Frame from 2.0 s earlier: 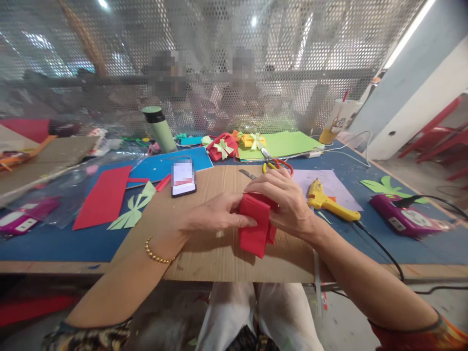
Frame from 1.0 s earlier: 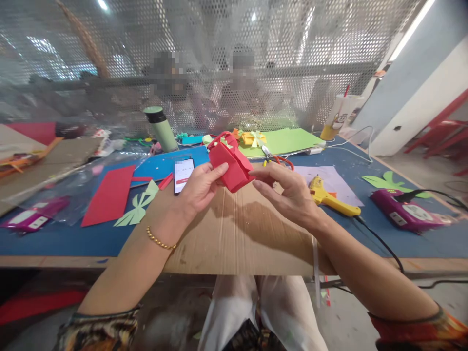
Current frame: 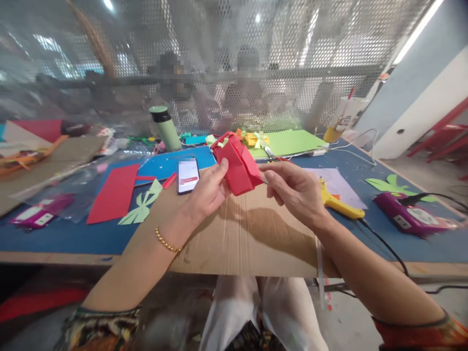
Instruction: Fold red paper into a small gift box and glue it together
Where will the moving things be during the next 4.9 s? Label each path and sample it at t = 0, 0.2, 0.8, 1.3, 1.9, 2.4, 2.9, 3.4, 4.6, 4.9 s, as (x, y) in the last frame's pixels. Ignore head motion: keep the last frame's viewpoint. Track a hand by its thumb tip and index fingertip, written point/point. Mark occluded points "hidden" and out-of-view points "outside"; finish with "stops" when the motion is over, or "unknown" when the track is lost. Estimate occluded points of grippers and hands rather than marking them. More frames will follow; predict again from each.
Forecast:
folded red paper box: (239, 166) (244, 171) (251, 180) (252, 185) (249, 180) (251, 181) (241, 171) (243, 172) (246, 179) (246, 179)
left hand: (234, 155)/(241, 161) (238, 160)/(245, 161) (250, 174)/(244, 162) (251, 183)/(246, 174) (247, 177)/(240, 172) (250, 180)/(241, 173) (239, 168)/(230, 166) (246, 174)/(245, 168) (250, 184)/(253, 173) (252, 186)/(253, 173)
right hand: (264, 169)/(256, 173) (260, 171)/(258, 171) (261, 181)/(260, 188) (261, 185)/(265, 190) (271, 182)/(253, 165) (270, 171)/(255, 173) (263, 167)/(266, 173) (260, 173)/(260, 181) (258, 177)/(256, 179) (259, 178)/(255, 180)

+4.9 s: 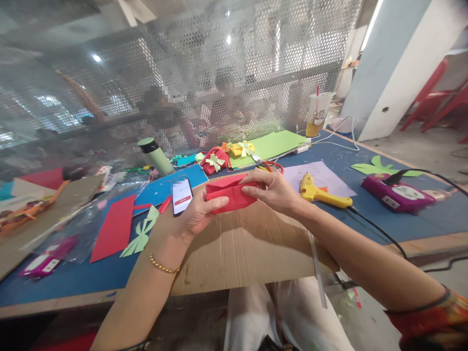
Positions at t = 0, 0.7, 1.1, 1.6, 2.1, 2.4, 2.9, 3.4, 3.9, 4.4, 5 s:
folded red paper box: (230, 192) (230, 195) (230, 201) (228, 210) (231, 210) (235, 198) (235, 199) (229, 192) (223, 185) (224, 185) (222, 182)
left hand: (233, 198)/(236, 185) (231, 195)/(230, 183) (226, 183)/(224, 191) (229, 199)/(227, 196) (231, 201)/(233, 192) (232, 196)/(231, 184) (234, 199)/(229, 189) (229, 190)/(219, 186) (222, 185)/(211, 180) (223, 184)/(211, 181) (220, 182)/(207, 178)
right hand: (242, 188)/(240, 190) (237, 193)/(242, 194) (238, 195)/(250, 199) (237, 205)/(246, 205) (238, 205)/(245, 206) (238, 197)/(243, 194) (237, 197)/(248, 195) (233, 196)/(243, 197) (242, 175)/(245, 187) (234, 188)/(242, 189) (244, 175)/(252, 181)

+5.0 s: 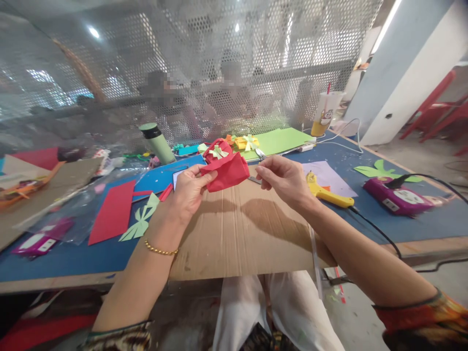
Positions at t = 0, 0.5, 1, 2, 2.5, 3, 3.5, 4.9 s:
folded red paper box: (227, 173) (229, 176) (229, 176) (216, 180) (241, 184) (232, 175) (239, 186) (242, 193)
left hand: (226, 172)/(212, 168) (227, 176)/(215, 171) (227, 176)/(215, 170) (229, 170)/(217, 180) (244, 184)/(234, 181) (232, 175)/(221, 171) (239, 183)/(234, 179) (238, 178)/(248, 187)
right hand: (251, 166)/(258, 174) (244, 180)/(249, 182) (248, 178)/(255, 182) (231, 207)/(231, 201) (232, 204)/(244, 198) (242, 182)/(249, 185) (239, 187)/(246, 185) (247, 190)/(244, 194)

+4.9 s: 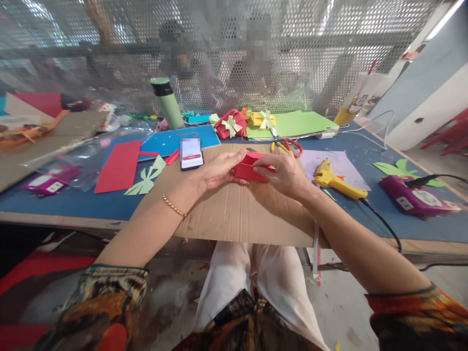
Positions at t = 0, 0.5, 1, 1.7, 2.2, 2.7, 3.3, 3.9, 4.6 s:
folded red paper box: (252, 168) (250, 169) (248, 169) (248, 171) (246, 147) (229, 131) (248, 144) (251, 143) (252, 141)
left hand: (252, 149)/(259, 162) (258, 152)/(258, 167) (252, 171)/(256, 164) (246, 174)/(249, 166) (238, 156)/(238, 144) (228, 139)/(222, 137) (244, 153)/(238, 140) (246, 150)/(241, 140) (251, 155)/(245, 150)
right hand: (257, 165)/(253, 170) (254, 167)/(252, 174) (251, 169)/(247, 174) (252, 166)/(252, 174) (272, 136)/(270, 148) (267, 142)/(274, 151) (258, 149)/(264, 157) (260, 150)/(266, 155) (262, 148)/(266, 155)

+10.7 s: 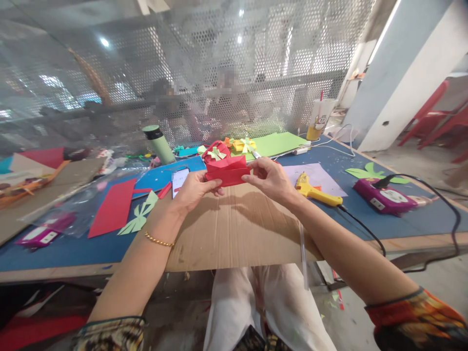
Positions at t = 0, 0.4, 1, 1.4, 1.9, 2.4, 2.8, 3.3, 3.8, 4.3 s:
folded red paper box: (227, 171) (229, 174) (230, 176) (229, 175) (232, 175) (230, 174) (231, 173) (231, 177) (235, 181) (235, 183)
left hand: (227, 182)/(224, 178) (228, 183)/(224, 181) (230, 180)/(217, 186) (229, 179)/(219, 185) (231, 178)/(224, 184) (229, 180)/(222, 184) (232, 178)/(224, 182) (228, 172)/(221, 182) (233, 175)/(227, 182) (239, 185)/(237, 184)
right hand: (242, 176)/(248, 174) (239, 176)/(244, 179) (238, 180)/(247, 181) (238, 179)/(244, 180) (236, 187)/(242, 185) (236, 181)/(243, 185) (237, 182)/(243, 184) (236, 185)/(243, 187) (236, 179)/(237, 179) (236, 182)/(237, 180)

